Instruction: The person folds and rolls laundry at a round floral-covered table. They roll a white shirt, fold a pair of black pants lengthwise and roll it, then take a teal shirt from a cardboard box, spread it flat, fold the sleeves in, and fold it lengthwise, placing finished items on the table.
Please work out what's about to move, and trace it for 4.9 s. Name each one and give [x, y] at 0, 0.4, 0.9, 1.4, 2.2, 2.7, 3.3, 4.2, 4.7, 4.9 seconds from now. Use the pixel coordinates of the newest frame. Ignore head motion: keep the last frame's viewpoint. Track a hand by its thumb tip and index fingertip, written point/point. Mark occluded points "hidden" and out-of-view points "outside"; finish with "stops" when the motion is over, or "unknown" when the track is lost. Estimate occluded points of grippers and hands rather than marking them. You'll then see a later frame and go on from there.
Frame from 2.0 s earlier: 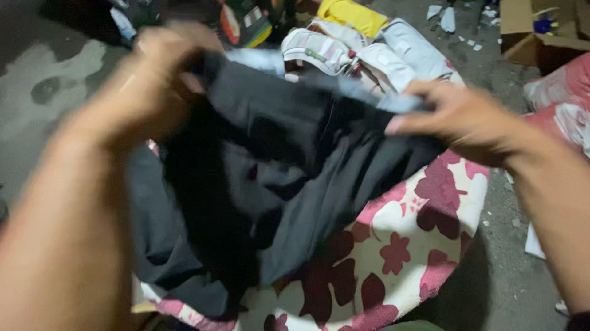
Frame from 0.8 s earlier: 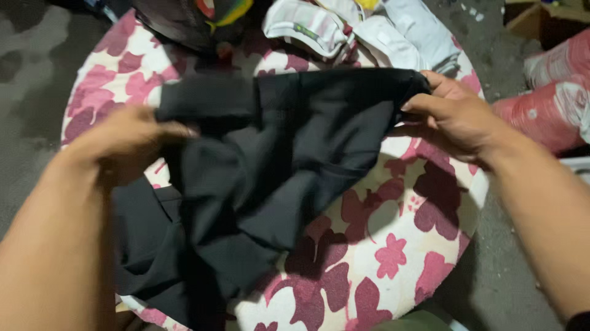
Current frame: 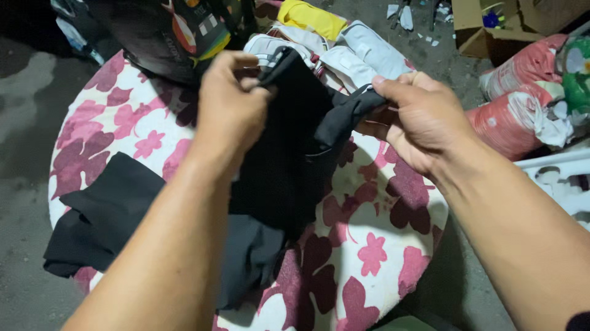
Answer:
black pants: [267, 188] [270, 211] [194, 219] [271, 165] [263, 149] [287, 179] [270, 191] [225, 210] [236, 205] [256, 198]
left hand: [269, 81]/[261, 61] [315, 115]/[307, 88] [313, 174]/[302, 117] [109, 213]/[104, 208] [298, 205]/[292, 156] [281, 235]/[278, 216] [119, 243]/[71, 280] [39, 291]/[42, 287] [52, 286]/[18, 278] [173, 214]/[179, 212]
right hand: [380, 80]/[380, 81] [339, 88]/[329, 56] [320, 142]/[298, 124] [443, 95]/[443, 79] [441, 82]/[440, 71] [478, 131]/[472, 124] [337, 202]/[328, 179] [252, 262]/[240, 243] [290, 211]/[276, 190] [298, 185]/[299, 169]

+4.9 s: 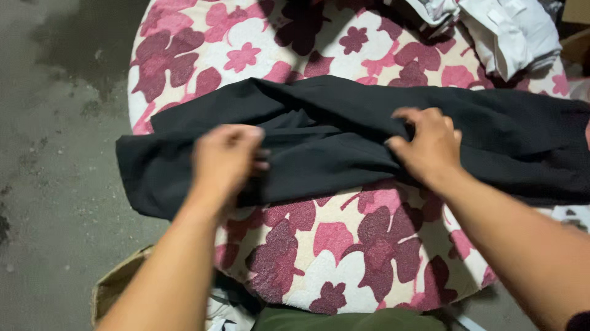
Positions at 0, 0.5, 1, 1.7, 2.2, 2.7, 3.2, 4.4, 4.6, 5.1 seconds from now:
black pants: [346, 138] [353, 126] [337, 151] [329, 171] [316, 172] [324, 156] [332, 144] [356, 110] [339, 118] [319, 132]
left hand: [255, 135]/[255, 134] [185, 67]/[206, 58] [96, 176]/[91, 170] [125, 196]/[141, 207] [122, 202]/[86, 201] [93, 167]/[82, 175] [122, 151]/[131, 138] [159, 117]/[172, 105] [126, 153]/[143, 136] [108, 167]/[74, 178]
right hand: [394, 133]/[400, 115] [425, 191]/[410, 175] [402, 171]/[401, 150] [379, 215]/[382, 181] [374, 190]/[376, 184] [458, 168]/[477, 166] [560, 138]/[544, 133] [492, 133]/[478, 132] [479, 141]/[466, 146] [474, 148]/[457, 152]

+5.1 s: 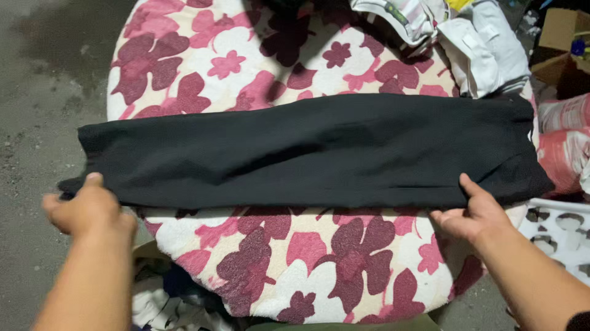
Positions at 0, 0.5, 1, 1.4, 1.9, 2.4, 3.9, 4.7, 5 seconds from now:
black pants: [313, 154] [337, 129] [358, 142] [379, 142] [353, 142] [313, 153] [411, 153] [418, 143] [428, 141]
left hand: [98, 181]/[62, 191] [388, 176]/[378, 138] [474, 194]/[474, 138] [487, 168]/[459, 122] [296, 170]/[269, 139] [249, 173]/[230, 138] [537, 149]/[492, 148] [529, 143]/[507, 121] [564, 156]/[524, 115]
right hand: [462, 176]/[446, 178] [527, 158]/[502, 156] [519, 154]/[496, 149] [472, 128]/[484, 96] [447, 140]/[458, 108] [388, 185]/[396, 151] [485, 131]/[491, 111] [518, 117]/[505, 119] [544, 96]/[519, 114]

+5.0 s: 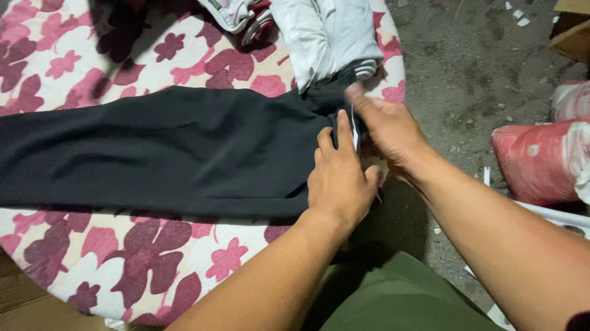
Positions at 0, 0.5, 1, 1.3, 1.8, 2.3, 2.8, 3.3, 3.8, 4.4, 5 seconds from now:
black pants: [161, 152] [161, 146] [172, 145] [171, 146] [168, 147] [166, 151] [165, 158] [163, 155] [177, 155] [165, 160] [183, 138]
left hand: [378, 169]/[337, 116] [333, 94]/[316, 86] [315, 90]/[318, 92] [316, 93]/[318, 96] [312, 94]/[325, 96] [325, 101]/[319, 104] [316, 98]/[313, 91] [363, 182]/[353, 129] [341, 157]/[344, 135] [382, 195]/[339, 148] [361, 201]/[358, 149]
right hand: [356, 94]/[342, 114] [350, 77]/[337, 83] [326, 86]/[324, 85] [330, 94]/[332, 89] [334, 94]/[328, 96] [325, 97]/[328, 101] [381, 83]/[357, 97] [375, 93]/[360, 97] [395, 123]/[384, 92] [327, 121]/[368, 101] [367, 108]/[381, 104]

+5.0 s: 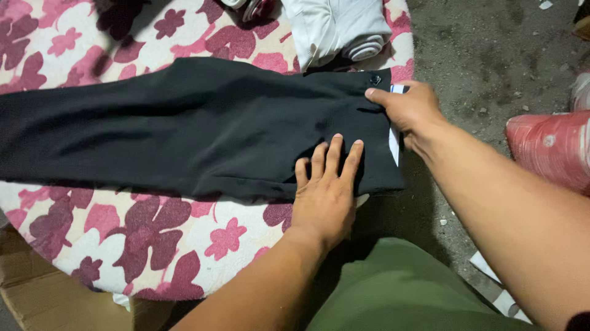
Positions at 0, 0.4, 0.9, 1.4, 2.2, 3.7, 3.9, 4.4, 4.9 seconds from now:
black pants: [175, 129] [154, 136] [163, 140] [163, 144] [157, 138] [153, 138] [158, 142] [149, 136] [152, 131]
left hand: [362, 196]/[359, 141] [398, 172]/[337, 109] [332, 142]/[326, 118] [328, 155]/[311, 121] [301, 153]/[292, 126] [322, 165]/[321, 170] [319, 165]/[311, 163] [343, 178]/[302, 129] [330, 172]/[313, 126]
right hand: [371, 96]/[387, 91] [344, 92]/[366, 63] [341, 89]/[351, 96] [369, 57]/[353, 80] [360, 92]/[359, 72] [312, 88]/[322, 92] [321, 102]/[325, 101] [313, 95]/[330, 83] [309, 86]/[344, 56]

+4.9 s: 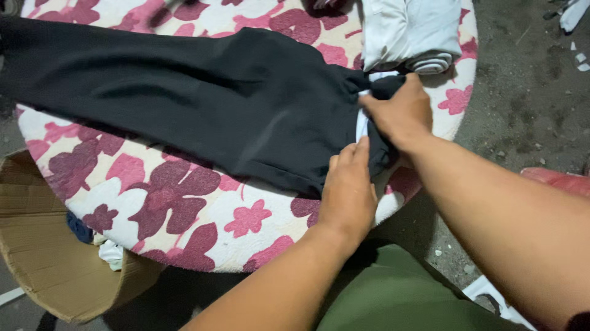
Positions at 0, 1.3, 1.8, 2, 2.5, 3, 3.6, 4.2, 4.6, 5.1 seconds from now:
black pants: [207, 99] [196, 99] [201, 107] [211, 111] [200, 105] [208, 101] [219, 109] [202, 118] [216, 118] [219, 110]
left hand: [365, 184]/[362, 137] [333, 155]/[327, 139] [339, 157]/[335, 143] [361, 180]/[347, 133] [346, 186]/[345, 138] [337, 166]/[325, 128] [329, 170]/[318, 162] [361, 192]/[333, 137] [344, 200]/[329, 142] [332, 179]/[324, 144]
right hand: [362, 100]/[401, 83] [328, 92]/[363, 78] [353, 102]/[383, 78] [364, 112]/[395, 89] [348, 87]/[379, 79] [368, 73]/[389, 65] [346, 107]/[372, 72] [334, 108]/[386, 72] [338, 111]/[379, 103] [361, 70]/[384, 86]

